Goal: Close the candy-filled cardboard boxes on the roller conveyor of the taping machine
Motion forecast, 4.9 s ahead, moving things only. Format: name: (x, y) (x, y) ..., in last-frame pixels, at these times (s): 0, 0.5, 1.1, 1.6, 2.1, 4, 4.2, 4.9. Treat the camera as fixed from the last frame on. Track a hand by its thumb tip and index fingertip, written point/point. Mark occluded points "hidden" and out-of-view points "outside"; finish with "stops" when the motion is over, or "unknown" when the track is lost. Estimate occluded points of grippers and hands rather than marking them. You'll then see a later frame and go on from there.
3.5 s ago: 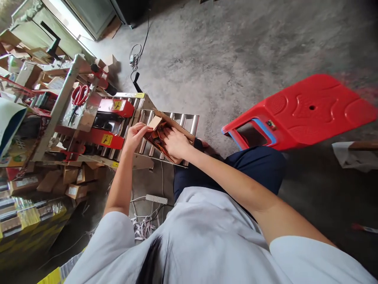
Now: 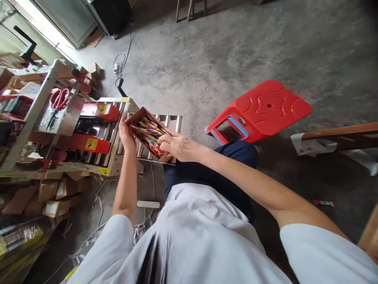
candy-filled cardboard box: (150, 136) (153, 135) (156, 137) (158, 137) (159, 138) hidden hidden hidden
left hand: (124, 123)/(129, 118) (129, 120)/(133, 120) (138, 118)/(140, 127) (140, 117)/(141, 126) (148, 119)/(147, 119) unknown
right hand: (165, 151)/(160, 152) (151, 142)/(143, 124) (149, 142)/(145, 137) (147, 139)/(143, 138) (158, 124)/(153, 115) unknown

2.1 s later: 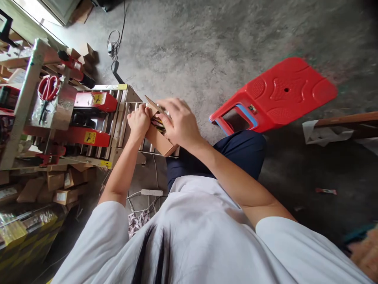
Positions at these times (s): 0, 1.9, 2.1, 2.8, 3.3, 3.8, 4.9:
candy-filled cardboard box: hidden outside outside (255, 147) (147, 128) (152, 127) (146, 126)

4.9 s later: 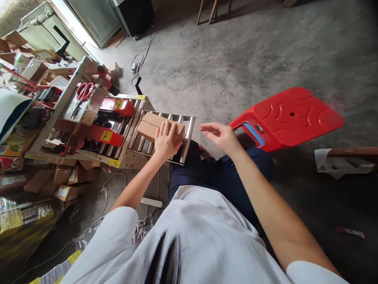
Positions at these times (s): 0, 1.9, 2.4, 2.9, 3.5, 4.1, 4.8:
candy-filled cardboard box: hidden hidden outside (158, 129) (160, 134) (161, 136) (147, 126)
left hand: (181, 143)/(174, 124) (250, 160)/(247, 152) unknown

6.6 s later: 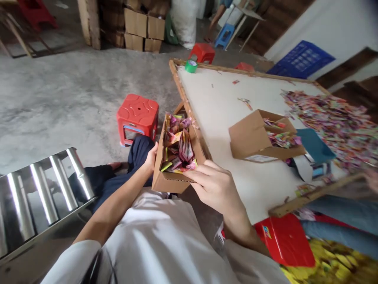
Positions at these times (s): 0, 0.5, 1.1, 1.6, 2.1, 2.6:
candy-filled cardboard box: (178, 152) (15, 190) (30, 193) (38, 191) (42, 186) (35, 191)
right hand: (192, 173)/(185, 178) (70, 176)/(72, 183) (13, 217)/outside (11, 198)/(10, 205) (2, 167)/outside (57, 202)/(38, 188)

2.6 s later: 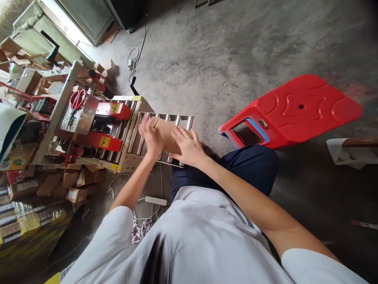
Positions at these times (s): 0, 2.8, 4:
candy-filled cardboard box: hidden (148, 142) (166, 135)
left hand: (161, 127)/(158, 115) (130, 125)/(137, 119) (151, 121)/(150, 118)
right hand: (172, 153)/(169, 136) (177, 155)/(175, 152) (164, 140)/(159, 125)

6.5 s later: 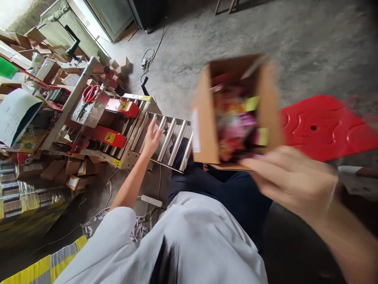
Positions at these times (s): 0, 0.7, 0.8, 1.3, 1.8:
candy-filled cardboard box: (235, 113) (160, 146) stops
left hand: (160, 130)/(157, 117) (135, 131)/(142, 133) (141, 132)/(146, 141) (143, 127)/(141, 120) (181, 172)/(173, 144)
right hand: (244, 163)/(234, 164) (150, 155)/(146, 149) (152, 154)/(147, 149) (163, 156)/(162, 139) (188, 145)/(190, 131)

